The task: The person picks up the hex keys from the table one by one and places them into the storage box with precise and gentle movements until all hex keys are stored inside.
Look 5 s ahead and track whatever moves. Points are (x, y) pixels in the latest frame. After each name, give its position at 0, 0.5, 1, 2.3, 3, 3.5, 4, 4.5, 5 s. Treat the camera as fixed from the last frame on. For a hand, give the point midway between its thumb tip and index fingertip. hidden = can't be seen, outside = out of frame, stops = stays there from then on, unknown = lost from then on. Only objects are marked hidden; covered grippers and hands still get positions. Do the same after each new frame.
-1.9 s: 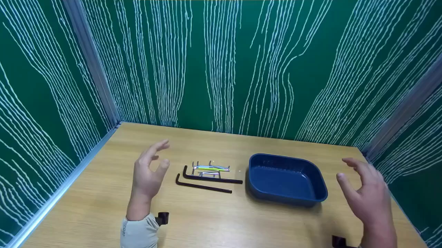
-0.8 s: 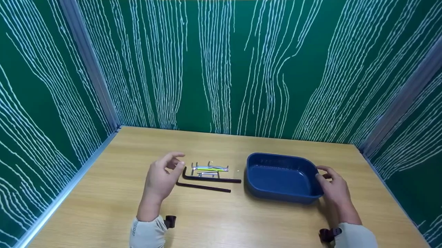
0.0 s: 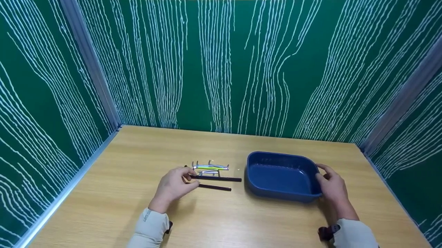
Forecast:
long thin black hex key: (203, 186) (203, 186) (204, 186) (202, 186) (203, 186) (204, 187) (213, 182) (222, 176) (238, 175)
left hand: (207, 178) (212, 183) (211, 185) (206, 184) (206, 186) (207, 188) unknown

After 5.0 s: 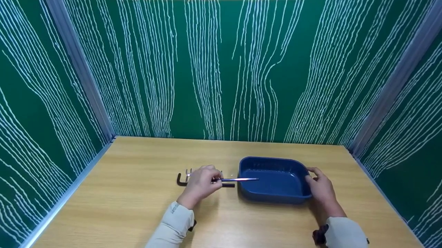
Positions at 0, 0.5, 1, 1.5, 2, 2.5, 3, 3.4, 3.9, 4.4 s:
long thin black hex key: (229, 180) (247, 181) (261, 180) (272, 184) (273, 186) (273, 186) (272, 187) (272, 190) stops
left hand: (230, 180) (249, 180) (264, 179) (276, 182) (278, 184) (277, 185) (278, 185) (275, 187) stops

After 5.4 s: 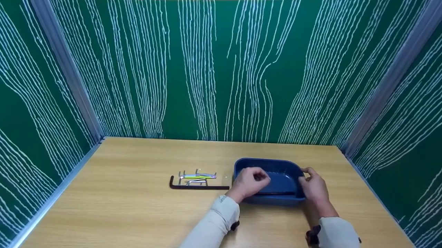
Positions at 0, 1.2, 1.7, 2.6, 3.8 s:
left hand: (278, 177) (249, 178) (228, 181) (212, 185) (209, 186)

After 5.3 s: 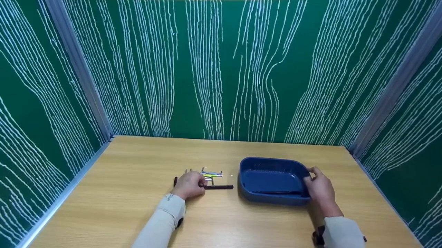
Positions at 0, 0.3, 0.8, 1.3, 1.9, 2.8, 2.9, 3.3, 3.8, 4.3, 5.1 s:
long thick black hex key: (205, 187) (206, 185) (208, 181) (211, 175) (210, 169) (246, 177) (248, 177) (255, 179) (268, 183) (274, 190) (274, 192)
left hand: (212, 187) (214, 185) (217, 182) (222, 175) (221, 169) (257, 176) (260, 176) (268, 177) (281, 182) (284, 187) (284, 188)

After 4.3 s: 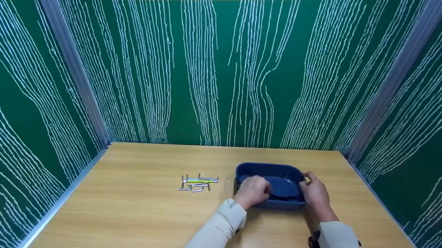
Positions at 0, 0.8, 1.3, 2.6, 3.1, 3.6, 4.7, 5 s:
left hand: (279, 192) (279, 193) (277, 192) (272, 193) (270, 193) (270, 192) (281, 184) (275, 184)

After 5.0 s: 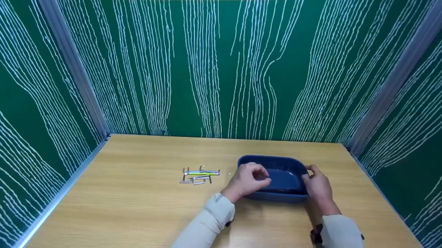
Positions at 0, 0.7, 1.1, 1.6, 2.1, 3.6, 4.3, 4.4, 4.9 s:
left hand: (278, 177) (248, 177) (236, 176) (222, 176) (208, 178) unknown

